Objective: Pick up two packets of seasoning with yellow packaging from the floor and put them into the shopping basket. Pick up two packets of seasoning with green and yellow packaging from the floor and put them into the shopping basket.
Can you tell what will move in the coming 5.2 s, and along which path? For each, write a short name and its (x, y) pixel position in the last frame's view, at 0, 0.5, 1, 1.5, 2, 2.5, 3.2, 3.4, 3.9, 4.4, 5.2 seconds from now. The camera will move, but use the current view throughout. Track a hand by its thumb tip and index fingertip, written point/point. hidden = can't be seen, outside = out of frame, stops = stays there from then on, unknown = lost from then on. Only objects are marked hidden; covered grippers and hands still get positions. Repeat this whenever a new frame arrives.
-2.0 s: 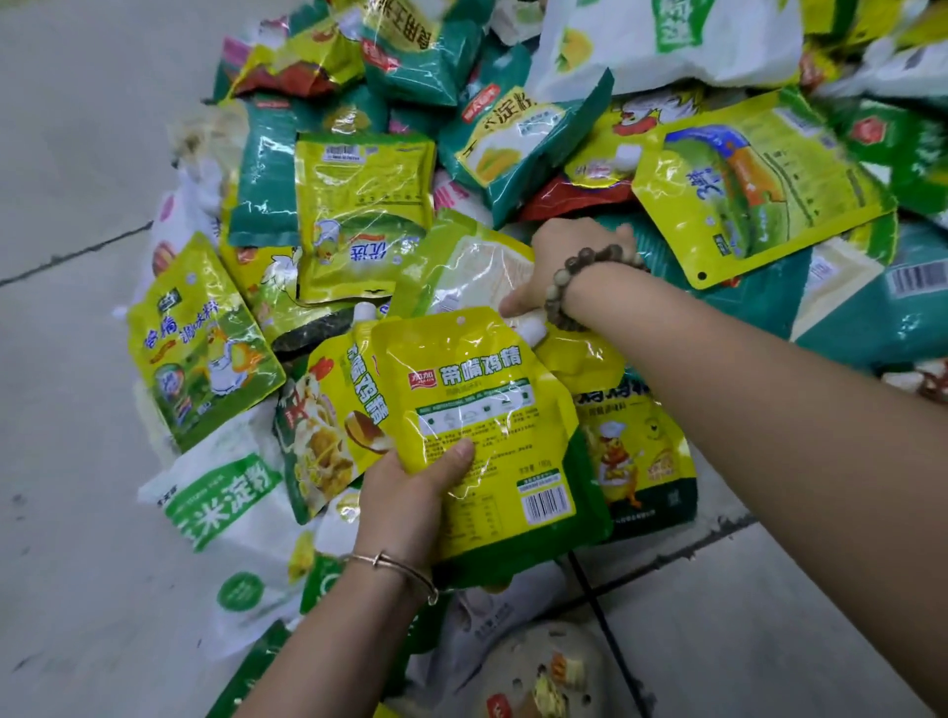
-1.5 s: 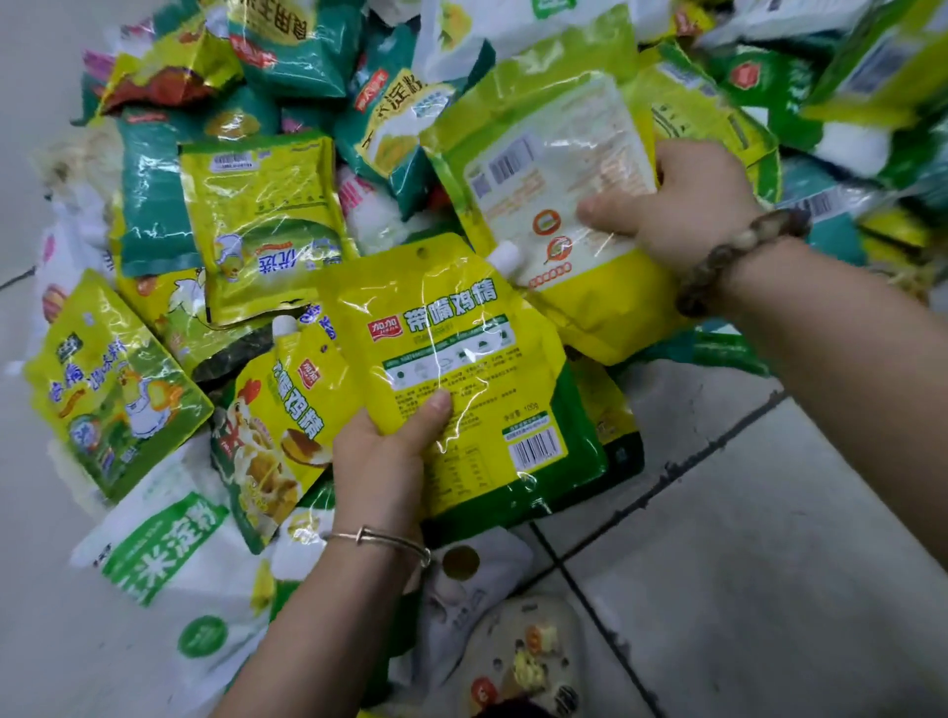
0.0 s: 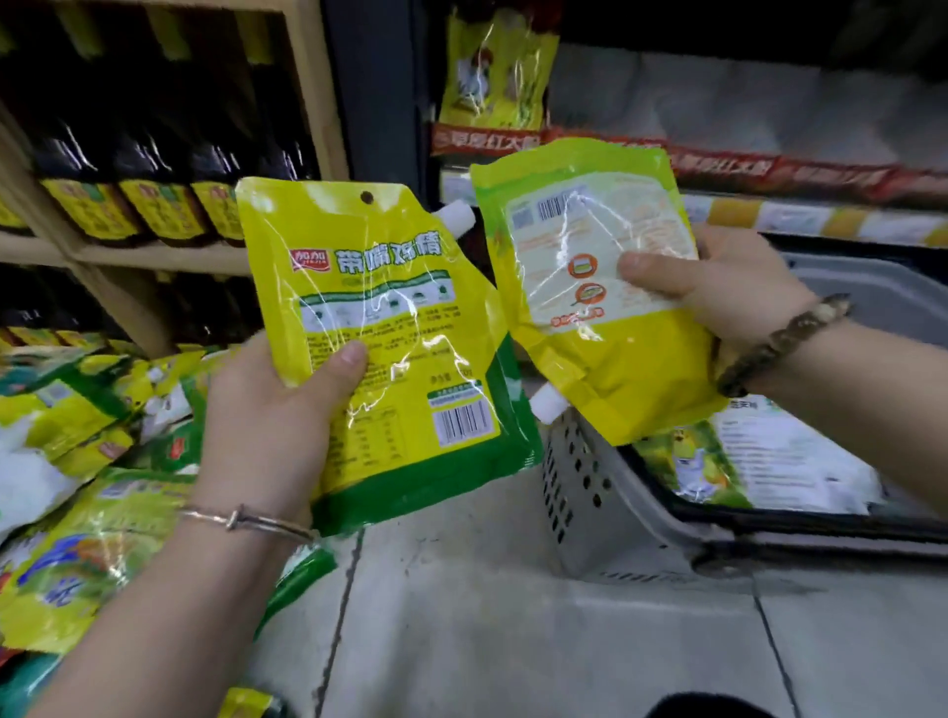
yellow spouted pouch with dark green base: (393, 349) (682, 320) (722, 361) (730, 376) (726, 386) (743, 380) (736, 370) stops
yellow pouch with lime top and white label: (597, 284) (876, 324) (870, 371) (852, 379) (837, 385) (852, 371) (837, 369) (837, 369) hidden hidden hidden
yellow pouch with cartoon chef chicken: (252, 705) (252, 705) (252, 705) (252, 705) (252, 705) (252, 705) (252, 705) (252, 705) (252, 705) (252, 705) (300, 686)
left hand: (361, 341)/(361, 324) (647, 303)/(646, 277) (687, 342)/(674, 332) (771, 373)/(735, 342) (773, 380)/(731, 351) (762, 372)/(753, 352) (522, 298)/(522, 255) (363, 356)/(360, 310) (204, 564)/(195, 530) (179, 696)/(172, 664) outside
right hand: (614, 261)/(619, 259) (838, 314)/(853, 316) (846, 355)/(851, 360) (801, 368)/(817, 371) (770, 393)/(781, 370) (811, 377)/(797, 367) (564, 314)/(554, 259) (422, 343)/(416, 288) (293, 520)/(290, 491) (250, 677)/(252, 647) (310, 696)/(322, 667)

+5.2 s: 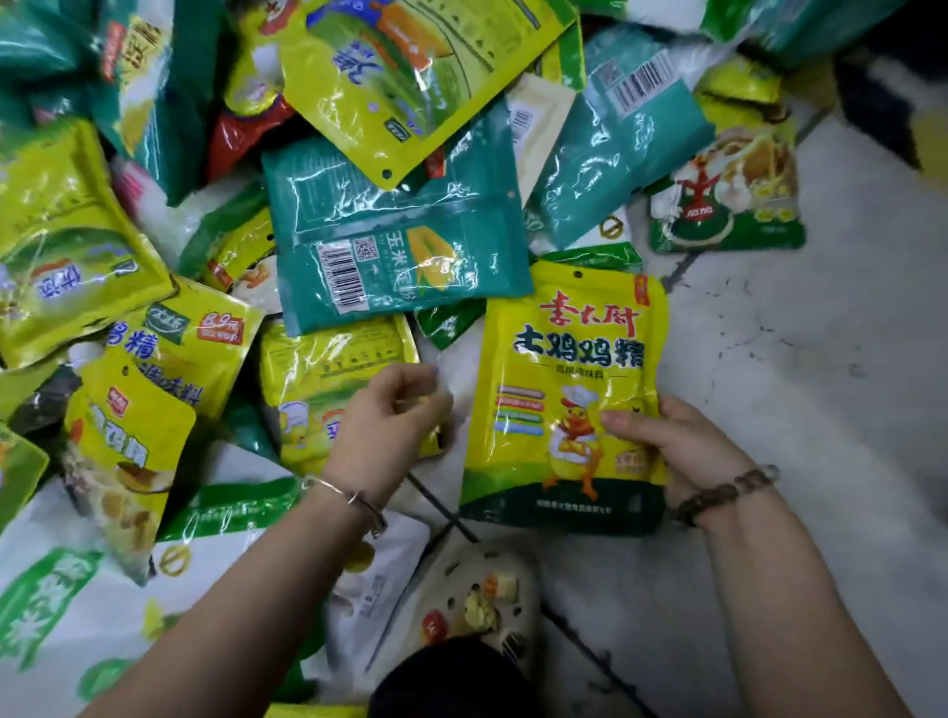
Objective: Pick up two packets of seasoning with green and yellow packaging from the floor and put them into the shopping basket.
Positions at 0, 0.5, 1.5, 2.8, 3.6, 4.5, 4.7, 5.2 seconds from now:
yellow pouch with cartoon chef chicken: (569, 397) (629, 416) (648, 392) hidden hidden outside outside outside
teal corn starch bag: (397, 229) (397, 229) (481, 237) hidden hidden hidden hidden outside
left hand: (453, 392)/(443, 375) (583, 424)/(585, 384) (404, 290)/(435, 219) unknown
right hand: (585, 421)/(580, 388) (667, 460)/(606, 413) (657, 413)/(640, 376) unknown

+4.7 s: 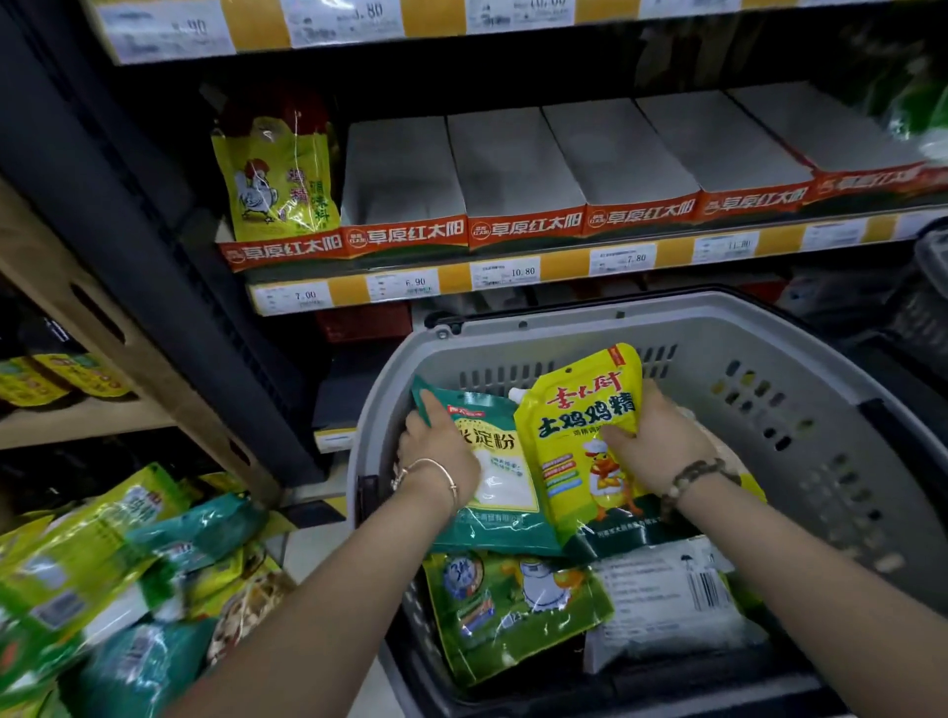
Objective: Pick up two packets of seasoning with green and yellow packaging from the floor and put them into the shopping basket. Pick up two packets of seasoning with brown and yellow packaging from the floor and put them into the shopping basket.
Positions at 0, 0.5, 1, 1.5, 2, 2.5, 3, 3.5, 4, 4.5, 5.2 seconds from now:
yellow pouch with cartoon chef chicken: (600, 452) (593, 449) (591, 452) (597, 409) stops
teal corn starch bag: (486, 471) (465, 472) (470, 472) (470, 464) stops
left hand: (468, 450)/(417, 393) (533, 453)/(500, 412) (533, 465)/(500, 419) (345, 456)/(338, 394) outside outside outside outside outside outside outside
right hand: (602, 425)/(633, 388) (545, 442)/(546, 400) (540, 449)/(548, 403) (400, 455)/(404, 395) (66, 638)/(79, 581) (74, 711)/(90, 671) outside outside outside/(132, 698) outside outside

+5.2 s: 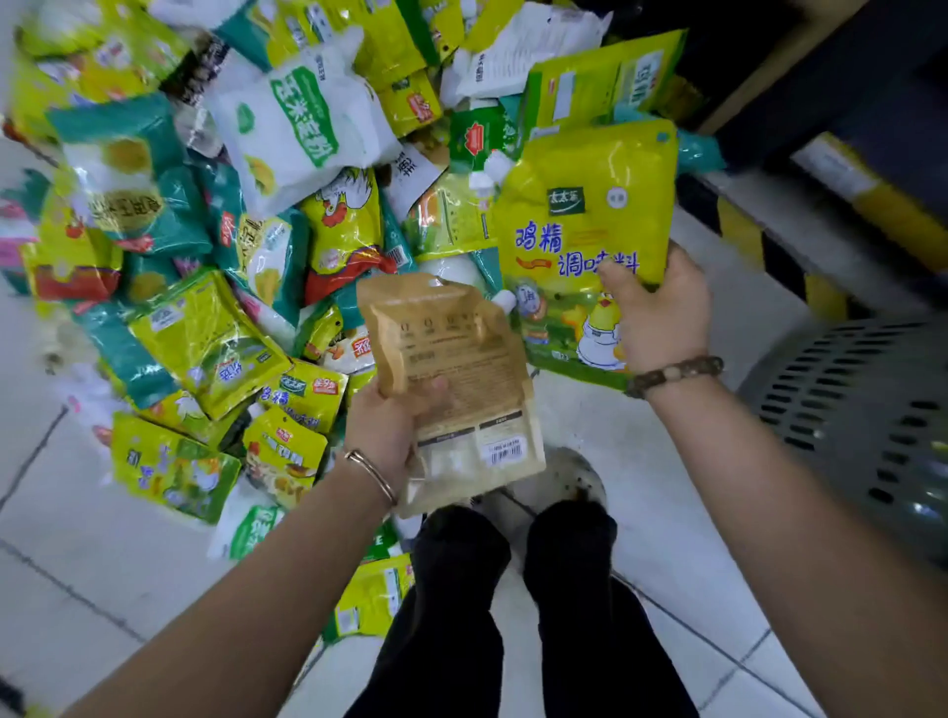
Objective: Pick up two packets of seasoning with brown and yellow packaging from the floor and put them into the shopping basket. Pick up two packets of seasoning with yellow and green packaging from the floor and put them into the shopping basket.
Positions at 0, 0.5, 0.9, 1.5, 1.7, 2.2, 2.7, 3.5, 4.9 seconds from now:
brown spouted seasoning pouch: (452, 388) (701, 470) outside outside outside outside outside outside outside
large yellow chicken bouillon pouch with blue lettering: (585, 252) outside outside outside outside outside outside outside outside
left hand: (451, 390)/(442, 371) (668, 460)/(669, 424) outside outside outside outside outside outside (368, 630)/(351, 643)
right hand: (599, 260)/(607, 247) (945, 443)/outside outside outside outside outside outside outside (368, 532)/(403, 498)

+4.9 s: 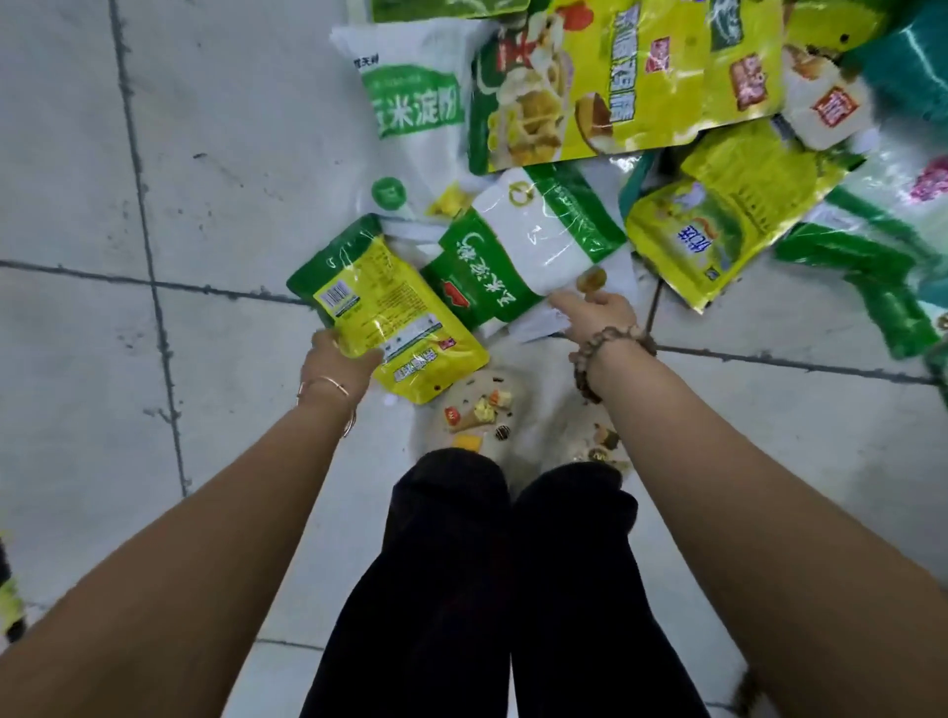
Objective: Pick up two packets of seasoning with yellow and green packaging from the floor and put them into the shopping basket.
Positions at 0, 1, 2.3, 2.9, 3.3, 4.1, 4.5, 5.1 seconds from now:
yellow spouted pouch with dark green base: (388, 311) (364, 312) hidden outside outside outside outside outside
green and white corn starch bag: (521, 244) (600, 305) outside outside outside outside outside outside
left hand: (384, 349)/(341, 334) (356, 299)/(346, 274) outside outside outside outside outside outside
right hand: (533, 280)/(568, 295) (593, 329)/(611, 336) outside outside outside outside outside outside

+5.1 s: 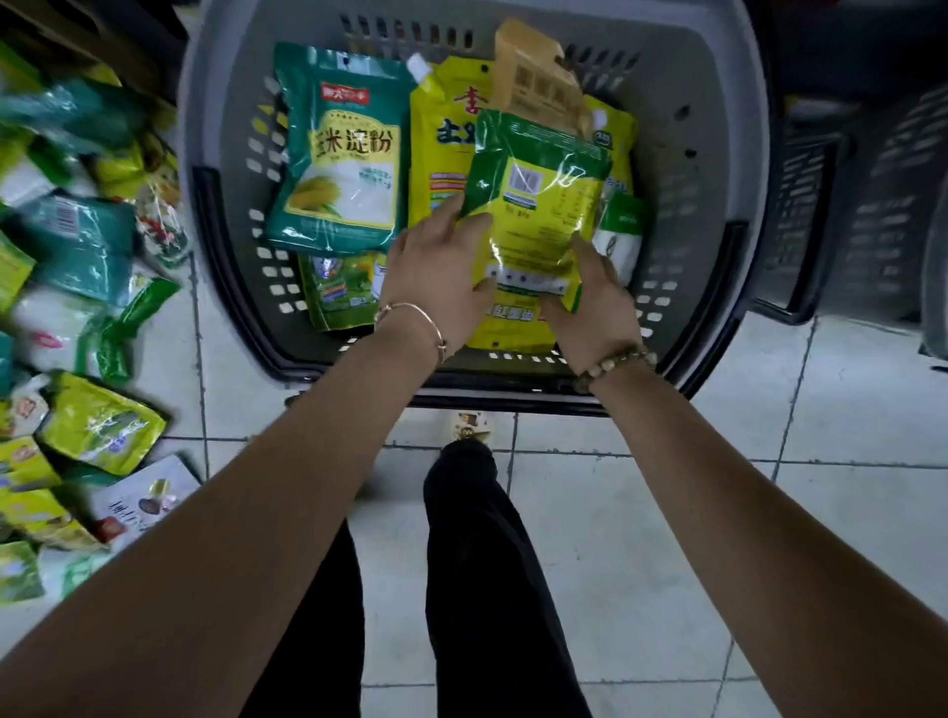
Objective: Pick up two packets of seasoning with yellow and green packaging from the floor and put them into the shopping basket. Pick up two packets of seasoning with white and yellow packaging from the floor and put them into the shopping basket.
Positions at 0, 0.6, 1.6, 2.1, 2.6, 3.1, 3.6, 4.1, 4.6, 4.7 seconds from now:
white mushroom seasoning packet: (144, 503) (144, 503) (144, 503) (160, 497) (155, 496) (114, 510) outside outside (48, 453) (119, 418)
small yellow chicken bouillon packet: (102, 425) (102, 425) (102, 425) (106, 419) (107, 415) (105, 422) (18, 434) outside (235, 377) (310, 348)
left hand: (489, 274)/(485, 207) (32, 406)/outside (117, 513)/(119, 510) (141, 495)/(165, 536) (133, 508)/(157, 512) (100, 526)/(107, 529) outside outside (1, 428)/outside (72, 388)/(36, 378)
right hand: (545, 289)/(576, 222) (115, 372)/(108, 283) (92, 457)/(97, 429) (80, 417)/(132, 384) (88, 414)/(120, 392) (98, 412)/(110, 402) (14, 418)/(18, 409) outside (151, 348)/(314, 331) (246, 311)/(373, 295)

